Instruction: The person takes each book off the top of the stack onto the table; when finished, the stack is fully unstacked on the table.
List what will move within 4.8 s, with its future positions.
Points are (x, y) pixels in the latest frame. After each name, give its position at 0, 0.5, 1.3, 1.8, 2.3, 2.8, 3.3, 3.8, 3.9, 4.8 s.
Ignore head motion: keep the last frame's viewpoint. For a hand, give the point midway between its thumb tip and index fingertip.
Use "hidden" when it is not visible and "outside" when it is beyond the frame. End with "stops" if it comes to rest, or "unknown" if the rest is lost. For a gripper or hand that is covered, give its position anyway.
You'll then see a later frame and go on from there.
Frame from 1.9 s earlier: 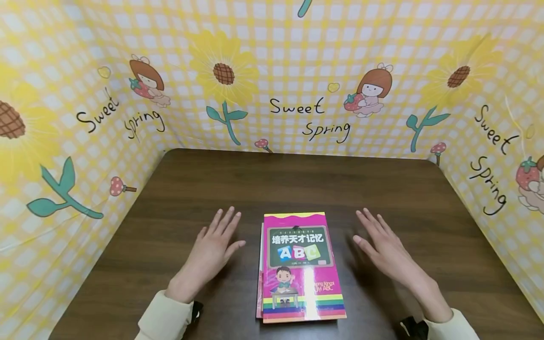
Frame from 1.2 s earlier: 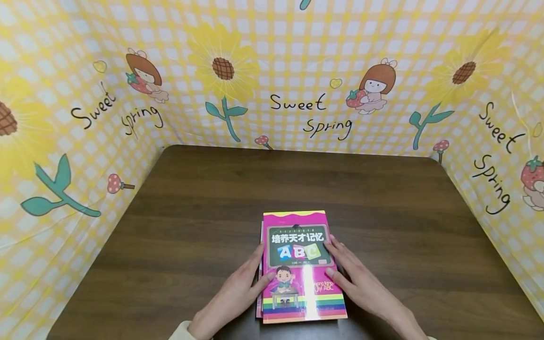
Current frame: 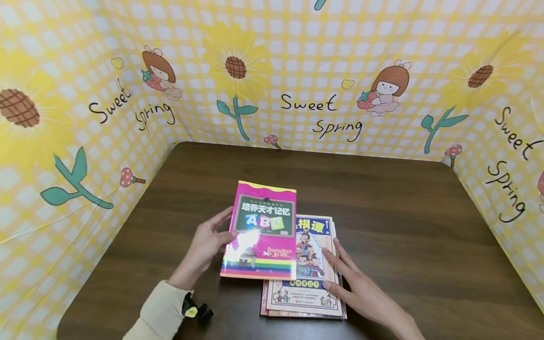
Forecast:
pink ABC book: (263, 228) (235, 188) (231, 179) (228, 175) stops
cream book with blue and yellow title: (306, 263) (306, 263) (306, 263) (306, 263) (306, 263) (306, 263) (308, 251) (308, 256) (307, 255) (302, 249)
left hand: (228, 219) (204, 179) unknown

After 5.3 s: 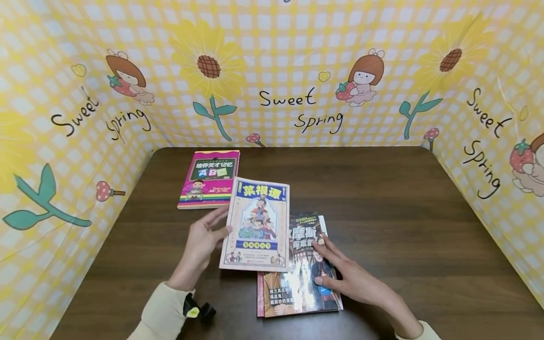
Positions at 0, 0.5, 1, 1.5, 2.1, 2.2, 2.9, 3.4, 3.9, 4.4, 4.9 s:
cream book with blue and yellow title: (258, 223) (260, 183) (270, 177) stops
left hand: (224, 215) (227, 176) (241, 168) (240, 173) (246, 186) (251, 199) (265, 249) (270, 255) (269, 261) (269, 260) unknown

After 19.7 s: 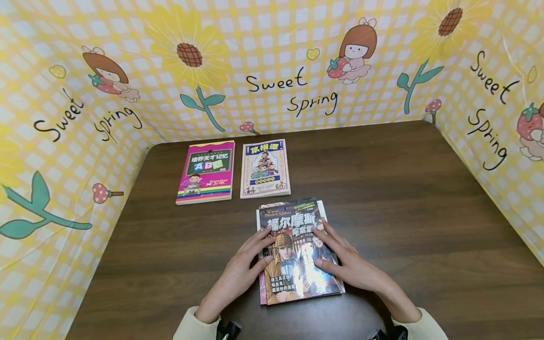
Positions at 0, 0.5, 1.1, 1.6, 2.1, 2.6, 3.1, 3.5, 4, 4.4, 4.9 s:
glossy Sherlock Holmes book: (298, 248) (298, 248) (298, 248) (298, 248) (298, 248) (298, 248) (298, 248) (298, 248) (299, 251) (313, 255) (361, 228)

